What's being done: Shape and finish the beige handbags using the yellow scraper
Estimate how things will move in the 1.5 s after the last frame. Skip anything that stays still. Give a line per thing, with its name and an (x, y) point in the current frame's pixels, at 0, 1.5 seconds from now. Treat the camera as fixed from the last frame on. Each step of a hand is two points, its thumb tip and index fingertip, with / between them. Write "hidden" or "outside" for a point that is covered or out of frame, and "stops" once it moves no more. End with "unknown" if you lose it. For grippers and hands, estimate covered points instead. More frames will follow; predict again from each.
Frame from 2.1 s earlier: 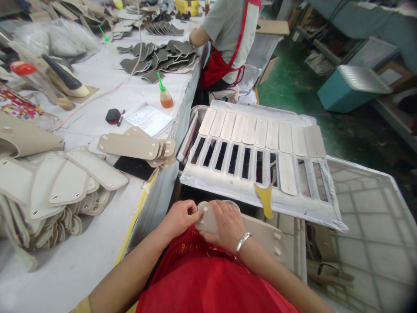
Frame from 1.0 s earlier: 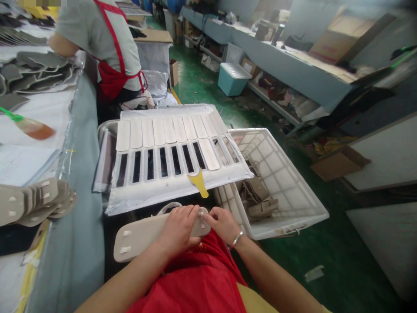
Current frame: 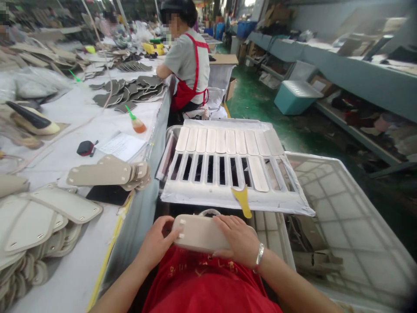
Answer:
beige handbag with studded base: (205, 235) (214, 237)
left hand: (178, 227)/(175, 219) (199, 216)/(198, 204)
right hand: (216, 256)/(213, 218) (231, 207)/(230, 198)

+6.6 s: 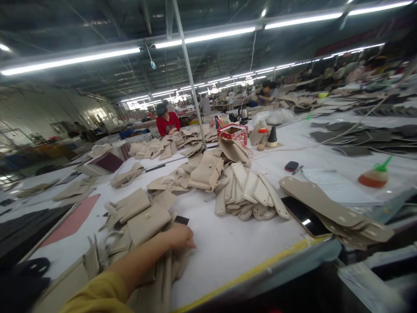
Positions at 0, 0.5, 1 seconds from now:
beige handbag with open base: (163, 265) (205, 200) outside
left hand: (195, 244)/(187, 239) (185, 155)/(183, 167) (330, 157)/(313, 181)

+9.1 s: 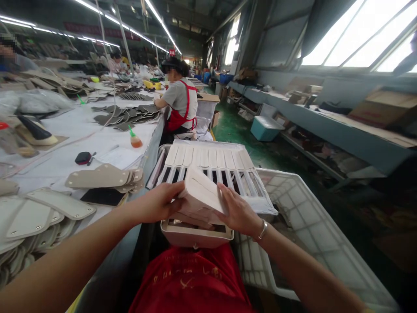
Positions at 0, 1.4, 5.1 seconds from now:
beige handbag with open base: (197, 235) (188, 240) (198, 254)
cream oblong base insert: (202, 193) (190, 221) (205, 220)
left hand: (182, 202)/(191, 197) (178, 216)/(183, 204) (170, 216)/(169, 221)
right hand: (216, 211)/(218, 183) (200, 229)/(195, 210) unknown

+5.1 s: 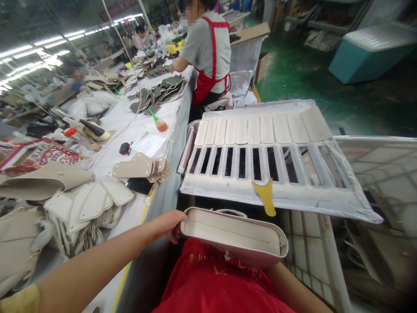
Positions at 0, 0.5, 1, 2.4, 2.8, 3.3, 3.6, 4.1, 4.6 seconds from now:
beige handbag with open base: (233, 247) (233, 244) (227, 244) (229, 239) (230, 240) (227, 240) (226, 245) (225, 244) (226, 237)
cream oblong base insert: (233, 230) (233, 229) (227, 232) stops
left hand: (188, 220)/(187, 225) (187, 219)/(184, 223) (194, 221)/(188, 226) (187, 216)/(183, 225) (187, 216)/(185, 223) (191, 217)/(183, 222) (190, 218)/(183, 224) (182, 210)/(181, 224) (189, 217)/(183, 222)

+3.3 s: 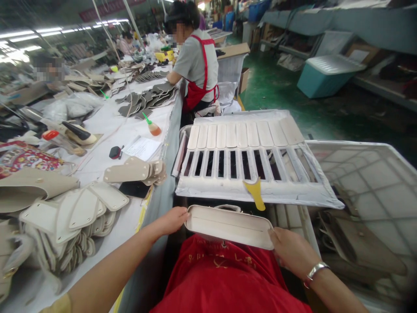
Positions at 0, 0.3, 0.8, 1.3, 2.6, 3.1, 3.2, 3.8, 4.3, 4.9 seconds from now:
beige handbag with open base: (228, 232) (228, 237) (227, 235) (227, 229) (217, 228) (217, 227) (215, 227) (225, 235) (224, 230) (233, 235)
cream oblong base insert: (228, 226) (228, 228) (227, 227) (227, 225) (217, 224) (217, 223) (219, 222) (225, 225) (225, 227) (233, 231)
left hand: (193, 214)/(185, 220) (193, 215)/(186, 222) (184, 208)/(184, 222) (191, 214)/(185, 220) (252, 255)/(262, 241) (258, 264)/(266, 242) (249, 263)/(255, 237) (192, 215)/(184, 217) (196, 216)/(186, 217) (244, 220)/(254, 223)
right hand: (270, 230)/(274, 245) (271, 233)/(274, 245) (271, 230)/(273, 247) (268, 229)/(270, 244) (270, 229)/(272, 243) (259, 230)/(271, 241) (261, 230)/(272, 242) (260, 230)/(272, 242) (264, 231)/(275, 238) (262, 221)/(259, 223)

